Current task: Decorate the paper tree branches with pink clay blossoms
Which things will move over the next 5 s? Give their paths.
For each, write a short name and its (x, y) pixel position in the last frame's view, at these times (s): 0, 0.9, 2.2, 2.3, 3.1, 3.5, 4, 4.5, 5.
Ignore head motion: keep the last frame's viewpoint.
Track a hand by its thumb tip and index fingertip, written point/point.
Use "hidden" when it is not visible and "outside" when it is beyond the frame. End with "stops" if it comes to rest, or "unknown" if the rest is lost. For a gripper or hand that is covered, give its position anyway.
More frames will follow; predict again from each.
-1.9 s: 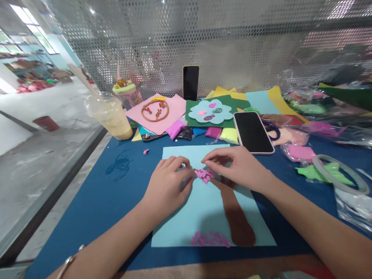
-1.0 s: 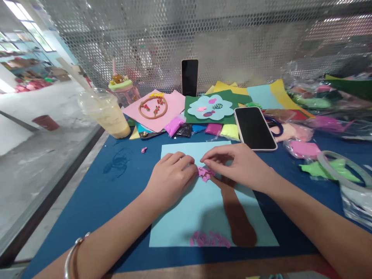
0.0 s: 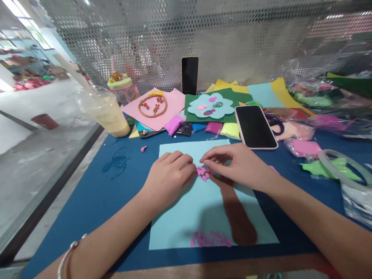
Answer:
pink clay lump: (272, 168) (272, 168) (198, 162) (195, 158) (209, 154) (214, 147) stops
left hand: (195, 171)/(193, 172) (189, 172)/(191, 173) (184, 164)/(184, 160) (181, 160)/(181, 160) (183, 159)/(182, 164) (176, 156)/(186, 159) (178, 169)/(196, 169) stops
right hand: (207, 165)/(203, 168) (208, 165)/(202, 167) (196, 169)/(187, 158) (195, 165)/(184, 154) (196, 156)/(196, 158) (203, 148)/(201, 151) stops

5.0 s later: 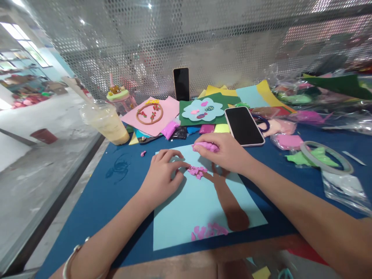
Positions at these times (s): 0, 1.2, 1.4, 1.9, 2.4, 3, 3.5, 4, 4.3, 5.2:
pink clay lump: (206, 146) (205, 148) (205, 148) (201, 156) (201, 159) (202, 158) (204, 152) stops
left hand: (178, 171)/(192, 168) (178, 172)/(192, 168) (178, 172)/(193, 166) (189, 163)/(189, 157) (188, 163)/(188, 162) (188, 160)/(186, 165) (185, 157)/(184, 160) (184, 159)/(187, 159) (188, 163)/(188, 163) (178, 171)/(193, 167)
right hand: (196, 148)/(196, 152) (195, 150)/(195, 154) (195, 150)/(195, 154) (192, 160)/(193, 164) (190, 163)/(191, 168) (190, 162)/(192, 166) (194, 155)/(194, 159) (194, 151)/(195, 156) stops

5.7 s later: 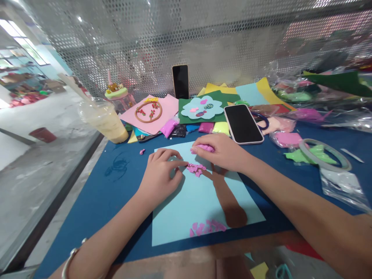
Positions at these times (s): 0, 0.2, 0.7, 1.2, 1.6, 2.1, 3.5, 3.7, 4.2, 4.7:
pink clay lump: (203, 148) (203, 148) (203, 149) (202, 152) (202, 152) (202, 152) (199, 157) (200, 155) (202, 152) (208, 139)
left hand: (177, 169)/(190, 165) (178, 170)/(188, 167) (178, 170)/(190, 166) (177, 168)/(189, 167) (178, 169)/(190, 166) (178, 170)/(190, 167) (186, 160)/(185, 164) (186, 158)/(187, 162) (173, 162)/(183, 160) (173, 159)/(181, 157)
right hand: (194, 150)/(193, 154) (194, 150)/(193, 155) (193, 151)/(193, 156) (193, 154)/(199, 161) (193, 155)/(199, 161) (193, 155)/(198, 161) (188, 161)/(190, 165) (189, 159)/(190, 163) (190, 155)/(192, 160) (198, 137)/(202, 146)

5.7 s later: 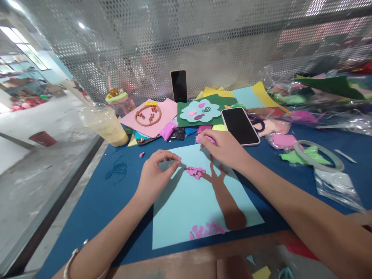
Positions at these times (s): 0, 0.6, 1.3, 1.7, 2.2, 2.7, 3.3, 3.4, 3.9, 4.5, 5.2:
pink clay lump: (208, 139) (208, 139) (207, 139) (207, 140) (207, 140) (208, 140) (208, 142) (208, 144) (206, 147) stops
left hand: (180, 161)/(180, 162) (182, 161)/(181, 163) (180, 160)/(179, 162) (182, 161)/(181, 166) (183, 165)/(181, 165) (184, 163)/(181, 165) (176, 156)/(185, 155) (177, 157)/(185, 153) (182, 161)/(188, 149) (184, 164)/(190, 151) (181, 162)/(186, 153)
right hand: (199, 136)/(199, 144) (198, 137)/(199, 144) (198, 137)/(199, 144) (198, 138)/(199, 145) (198, 137)/(199, 145) (198, 138)/(200, 146) (195, 142)/(199, 148) (196, 143)/(194, 144) (190, 151)/(191, 152) (190, 151)/(191, 153) (193, 153)/(192, 154)

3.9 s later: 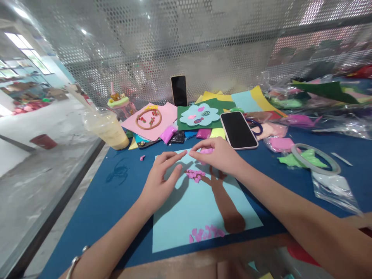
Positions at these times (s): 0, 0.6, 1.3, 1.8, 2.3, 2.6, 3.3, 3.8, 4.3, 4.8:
pink clay lump: (205, 150) (204, 150) (204, 152) (204, 163) (204, 164) (203, 166) (201, 167) (198, 168) (201, 161) (205, 156)
left hand: (182, 165)/(188, 152) (184, 167)/(189, 154) (181, 165)/(186, 156) (179, 165)/(186, 158) (179, 166)/(187, 160) (179, 167)/(187, 161) (180, 167)/(187, 161) (176, 169)/(186, 164) (178, 170)/(184, 165) (176, 171)/(186, 160)
right hand: (190, 154)/(191, 155) (190, 154)/(191, 156) (193, 156)/(191, 158) (197, 165)/(194, 167) (197, 167)/(195, 171) (196, 171)/(194, 175) (193, 170)/(195, 174) (191, 169)/(189, 169) (191, 163)/(187, 167) (193, 159)/(186, 161)

